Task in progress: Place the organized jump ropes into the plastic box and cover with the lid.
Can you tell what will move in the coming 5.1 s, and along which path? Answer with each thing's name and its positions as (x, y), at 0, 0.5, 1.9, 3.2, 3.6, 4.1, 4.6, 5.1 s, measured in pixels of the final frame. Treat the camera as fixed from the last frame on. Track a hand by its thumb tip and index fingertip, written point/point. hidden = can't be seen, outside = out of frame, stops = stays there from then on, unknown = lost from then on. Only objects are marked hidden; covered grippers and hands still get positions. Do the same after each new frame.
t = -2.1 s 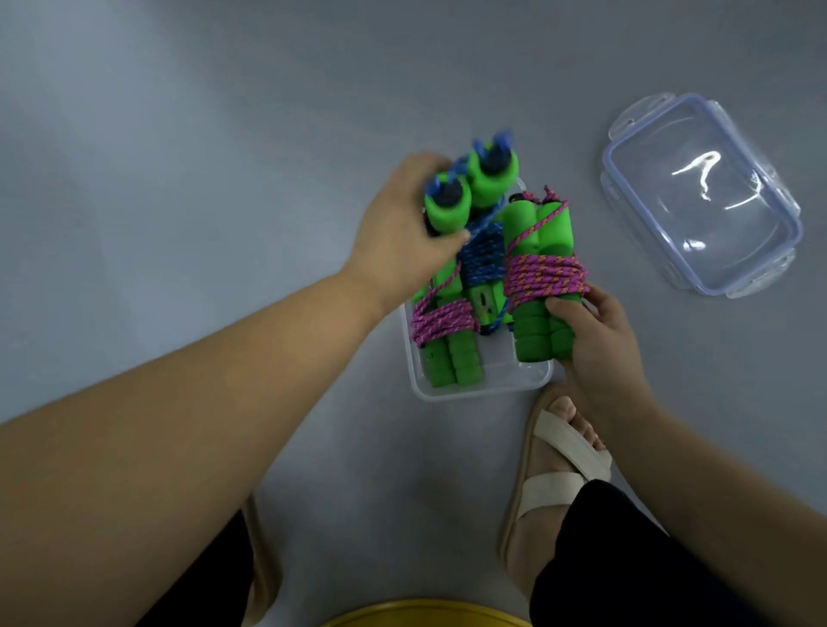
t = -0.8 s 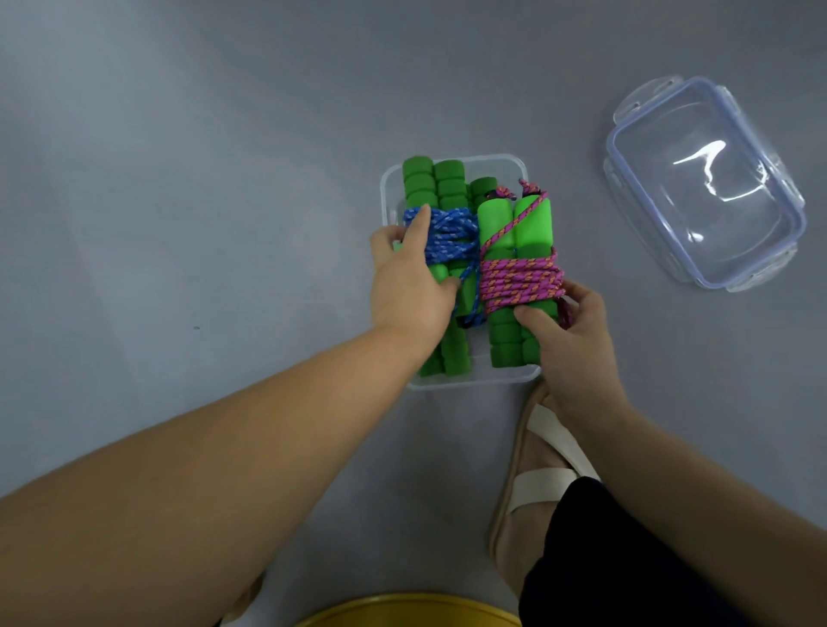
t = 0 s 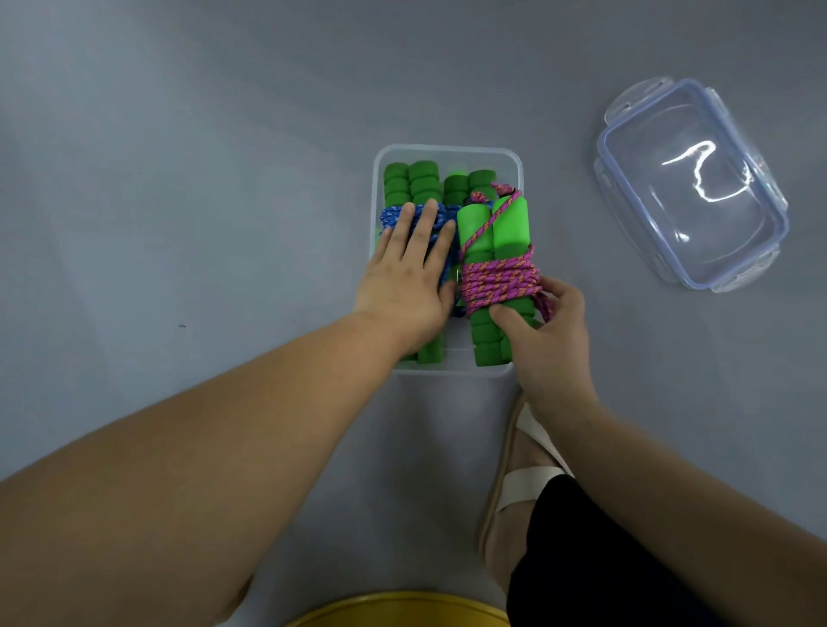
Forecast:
pink jump rope with green handles: (499, 281) (495, 286) (479, 296) (477, 287) (476, 285) (481, 289) stops
clear lid with blue rim: (693, 184) (693, 184) (693, 184) (693, 184) (693, 184) (685, 187) (662, 202) (694, 210)
left hand: (454, 273)/(446, 212) (449, 276)/(444, 218) (461, 322)/(454, 255) (458, 306)/(449, 243) (549, 297)/(538, 251) (551, 298)/(546, 259) (630, 288)/(610, 267) (628, 224)/(623, 213)
right hand: (491, 297)/(534, 274) (490, 302)/(528, 282) (474, 345)/(513, 277) (448, 271)/(478, 214) (661, 258)/(714, 260) (690, 279)/(689, 296) (693, 260)/(735, 292) (711, 297)/(712, 294)

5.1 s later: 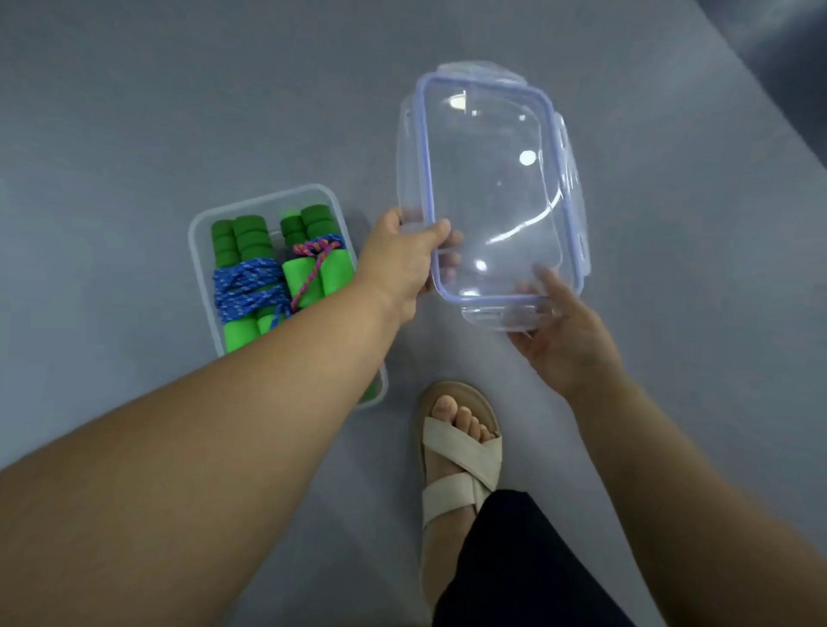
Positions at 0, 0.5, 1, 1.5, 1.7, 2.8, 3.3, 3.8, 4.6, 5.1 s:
clear lid with blue rim: (498, 194) (278, 293) (295, 295) (294, 299) (292, 299) (296, 301) (302, 301) (305, 322) stops
clear plastic box: (284, 295) (284, 295) (284, 295) (284, 295) (284, 295) (284, 295) (291, 309) (293, 330) stops
left hand: (442, 225)/(429, 217) (221, 353)/(203, 335) (244, 358)/(214, 335) (311, 346)/(228, 288) (321, 353)/(228, 290) (339, 351)/(275, 269) (339, 352)/(279, 267) (341, 377)/(279, 299) stops
right hand: (543, 270)/(537, 269) (345, 279)/(347, 296) (353, 283)/(367, 273) (350, 285)/(383, 240) (353, 285)/(383, 240) (242, 222)/(242, 163) (221, 203)/(261, 192) (225, 229)/(253, 196) (239, 217)/(267, 213) (235, 215)/(279, 207)

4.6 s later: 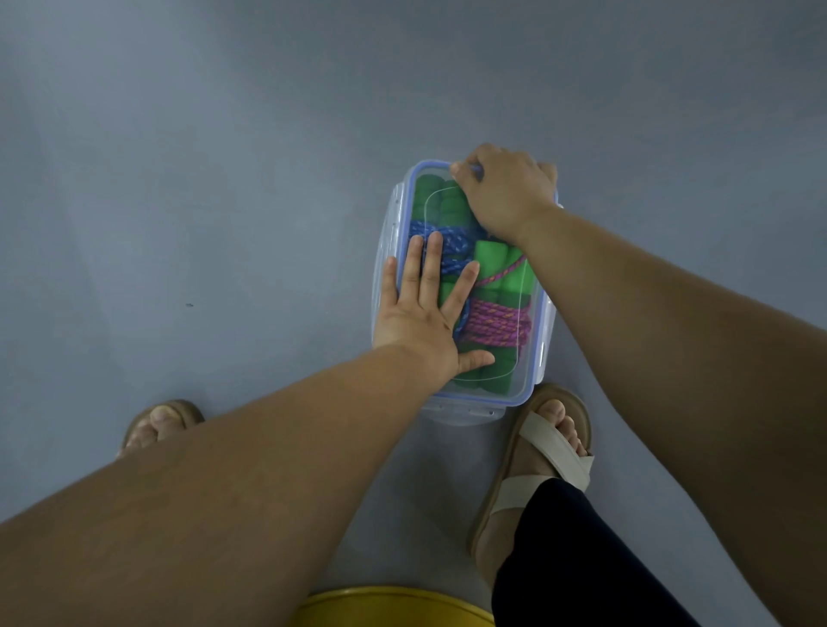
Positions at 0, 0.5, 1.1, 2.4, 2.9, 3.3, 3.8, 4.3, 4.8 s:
clear lid with blue rim: (469, 283) (471, 283) (468, 292) (402, 222) (409, 246) (408, 248) (404, 259) (392, 276) (392, 276)
clear plastic box: (468, 287) (470, 287) (468, 296) (402, 227) (410, 250) (408, 252) (404, 263) (392, 280) (392, 280)
left hand: (495, 345)/(470, 252) (494, 345)/(471, 254) (492, 353)/(472, 261) (435, 282)/(391, 179) (460, 295)/(414, 211) (462, 293)/(415, 210) (437, 292)/(410, 224) (405, 299)/(298, 252) (399, 301)/(285, 241)
right hand: (457, 159)/(468, 164) (456, 156)/(482, 163) (453, 152)/(497, 189) (501, 259)/(507, 260) (516, 272)/(538, 250) (512, 250)/(507, 255) (440, 212)/(463, 181) (464, 269)/(468, 244) (439, 258)/(452, 252)

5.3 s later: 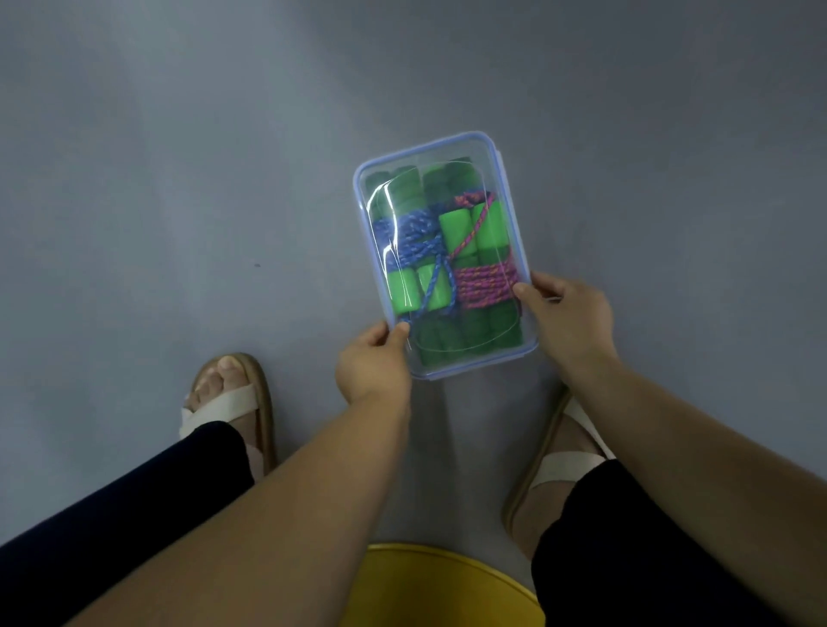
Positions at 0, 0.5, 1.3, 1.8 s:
clear lid with blue rim: (446, 255) (446, 254) (428, 171) (409, 34)
clear plastic box: (446, 259) (446, 258) (429, 178) (410, 41)
left hand: (401, 324)/(390, 326) (403, 269)/(385, 246) (371, 231)/(383, 213) (372, 118)/(342, 86)
right hand: (515, 281)/(528, 273) (495, 250)/(505, 216) (472, 210)/(502, 198) (488, 89)/(498, 61)

